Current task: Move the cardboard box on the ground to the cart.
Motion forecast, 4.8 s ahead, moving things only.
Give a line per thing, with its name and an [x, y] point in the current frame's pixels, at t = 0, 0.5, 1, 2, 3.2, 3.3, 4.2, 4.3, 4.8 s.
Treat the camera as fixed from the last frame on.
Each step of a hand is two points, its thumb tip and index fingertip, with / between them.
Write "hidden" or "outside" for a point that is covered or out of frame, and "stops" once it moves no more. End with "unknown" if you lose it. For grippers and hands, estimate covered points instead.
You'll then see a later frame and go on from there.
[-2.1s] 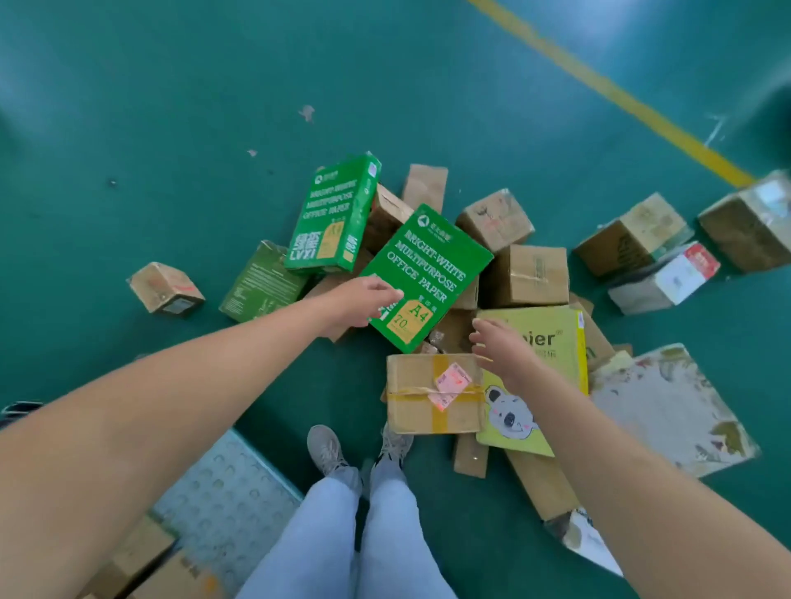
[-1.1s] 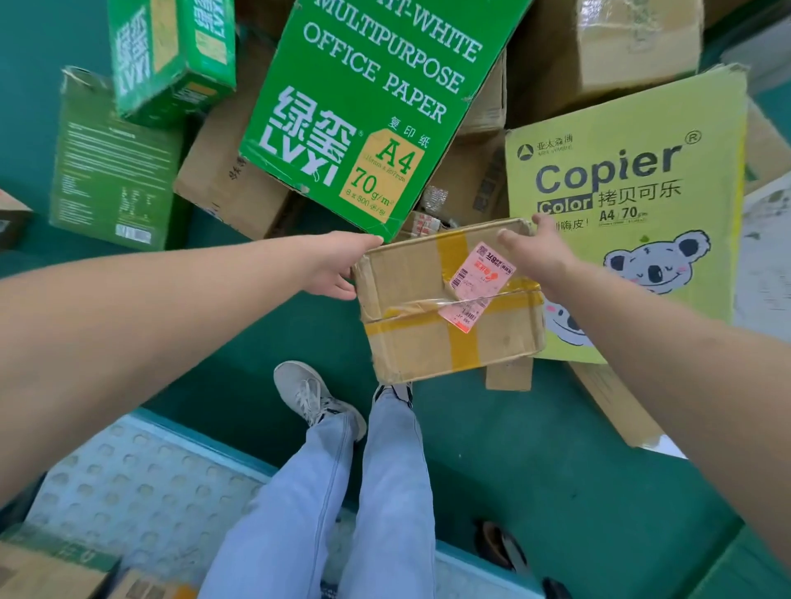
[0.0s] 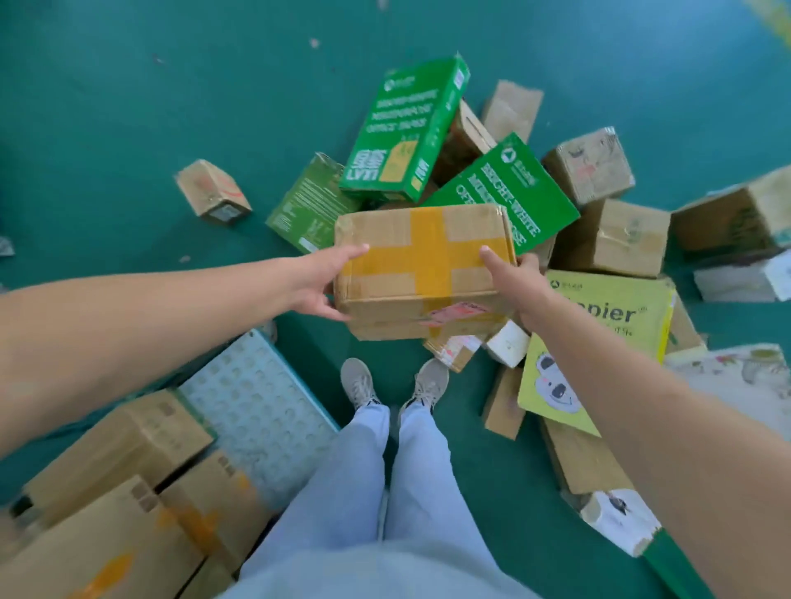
brown cardboard box with crossed yellow tape: [424, 269] [258, 296] [69, 486] outside outside outside outside stops
left hand: [374, 248]/[365, 267] [163, 306]/[169, 329] outside outside outside outside outside outside unknown
right hand: [481, 238]/[517, 255] [337, 210]/[412, 193] [125, 354]/[225, 280] outside outside outside outside outside outside

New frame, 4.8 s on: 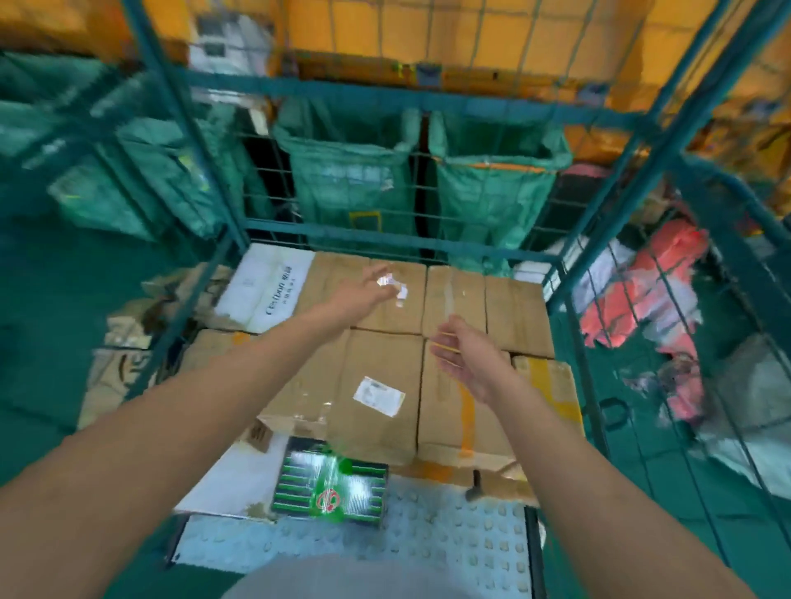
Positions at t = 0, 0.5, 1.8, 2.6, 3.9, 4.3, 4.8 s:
left hand: [402, 286]/[390, 267] [238, 375]/[238, 357] outside unknown
right hand: [447, 316]/[432, 331] [334, 348]/[325, 357] outside unknown

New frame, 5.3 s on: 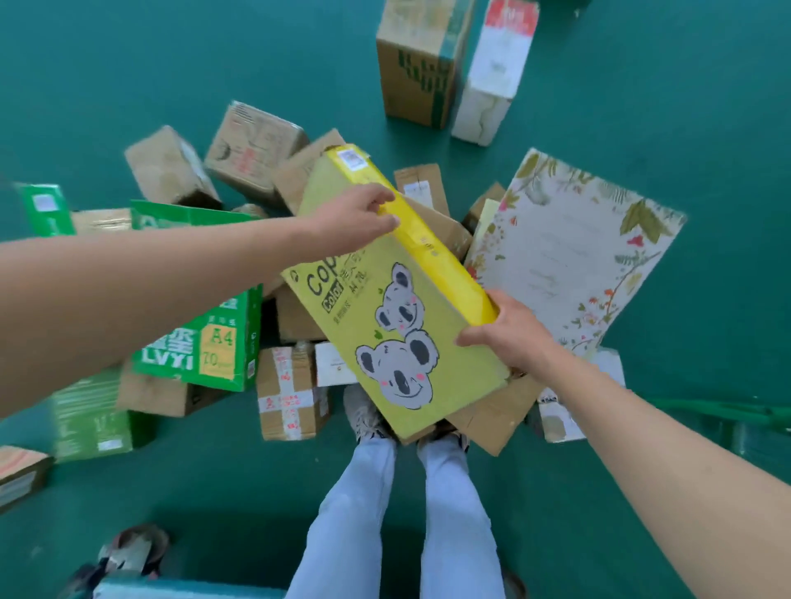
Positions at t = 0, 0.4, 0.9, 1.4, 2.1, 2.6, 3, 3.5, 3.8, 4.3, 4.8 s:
yellow Copier paper box with koalas: [393, 294] [207, 266] outside hidden hidden hidden hidden hidden hidden outside outside
left hand: [401, 212]/[396, 192] outside unknown
right hand: [451, 338]/[469, 300] [299, 395]/[338, 294] unknown

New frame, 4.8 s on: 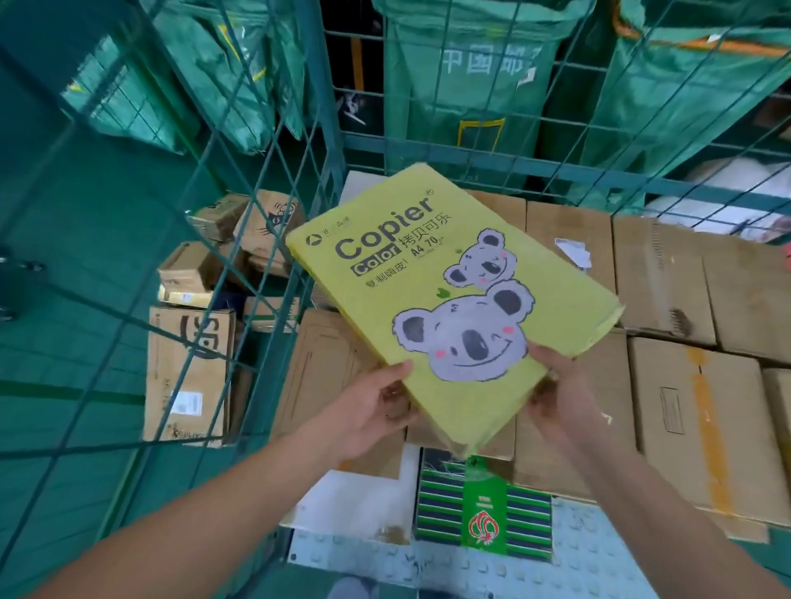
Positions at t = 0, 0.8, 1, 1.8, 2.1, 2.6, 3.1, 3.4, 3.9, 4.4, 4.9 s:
yellow Copier paper box with koalas: [451, 296] [427, 245] [419, 240] [419, 245] [419, 245] [419, 245] [419, 245] hidden hidden hidden hidden
left hand: [416, 369]/[415, 365] [391, 283]/[395, 294] [374, 290]/[372, 291] [420, 312]/[420, 308] [515, 343]/[510, 323] outside unknown
right hand: [521, 350]/[524, 331] [510, 309]/[511, 322] [503, 309]/[503, 311] [486, 325]/[494, 311] [570, 390]/[578, 356] outside unknown

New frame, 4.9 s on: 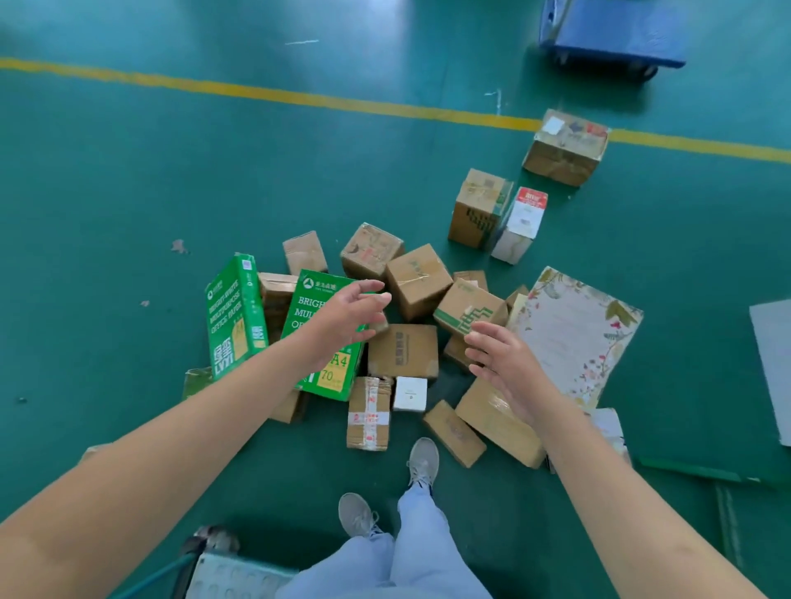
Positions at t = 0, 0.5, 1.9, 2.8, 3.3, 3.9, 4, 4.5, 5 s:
green A4 office paper box: [321, 336] [321, 336] [333, 328] [231, 310] [50, 454] outside outside outside outside
left hand: [390, 296]/[388, 287] [322, 259]/[319, 256] [298, 322]/[289, 330] [166, 323]/[140, 320] outside outside outside outside outside
right hand: [470, 335]/[469, 327] [391, 288]/[391, 285] [343, 345]/[367, 351] [285, 290]/[298, 295] [134, 369]/[160, 361] outside/[67, 592] outside/[79, 586] outside outside

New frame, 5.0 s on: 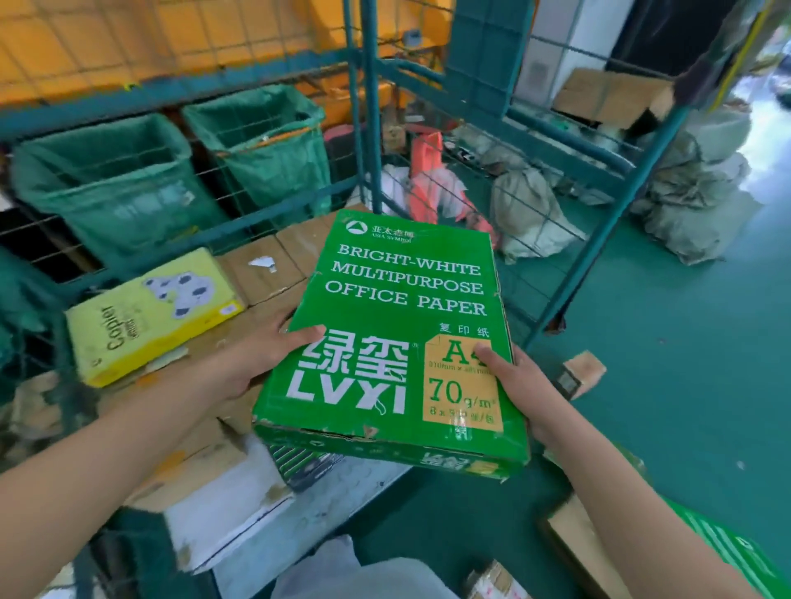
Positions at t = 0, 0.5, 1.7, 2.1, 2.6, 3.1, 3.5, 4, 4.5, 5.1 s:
green A4 office paper box: [395, 340] [310, 306] [306, 245] [326, 265] [292, 270] [284, 265] stops
left hand: [331, 330]/[317, 308] [184, 278]/[198, 302] [238, 227]/[242, 245] [272, 256]/[277, 267] [258, 269]/[265, 277] [255, 290]/[255, 294] [269, 272]/[268, 273] [277, 219]/[277, 219] [351, 246]/[357, 248] [539, 318]/[541, 321]
right hand: [476, 346]/[475, 350] [337, 269]/[343, 280] [357, 201]/[359, 196] [372, 215]/[369, 219] [348, 232]/[350, 232] [329, 235]/[342, 235] [328, 242]/[333, 243] [318, 220]/[315, 221] [414, 261]/[412, 263] [630, 393]/[618, 393]

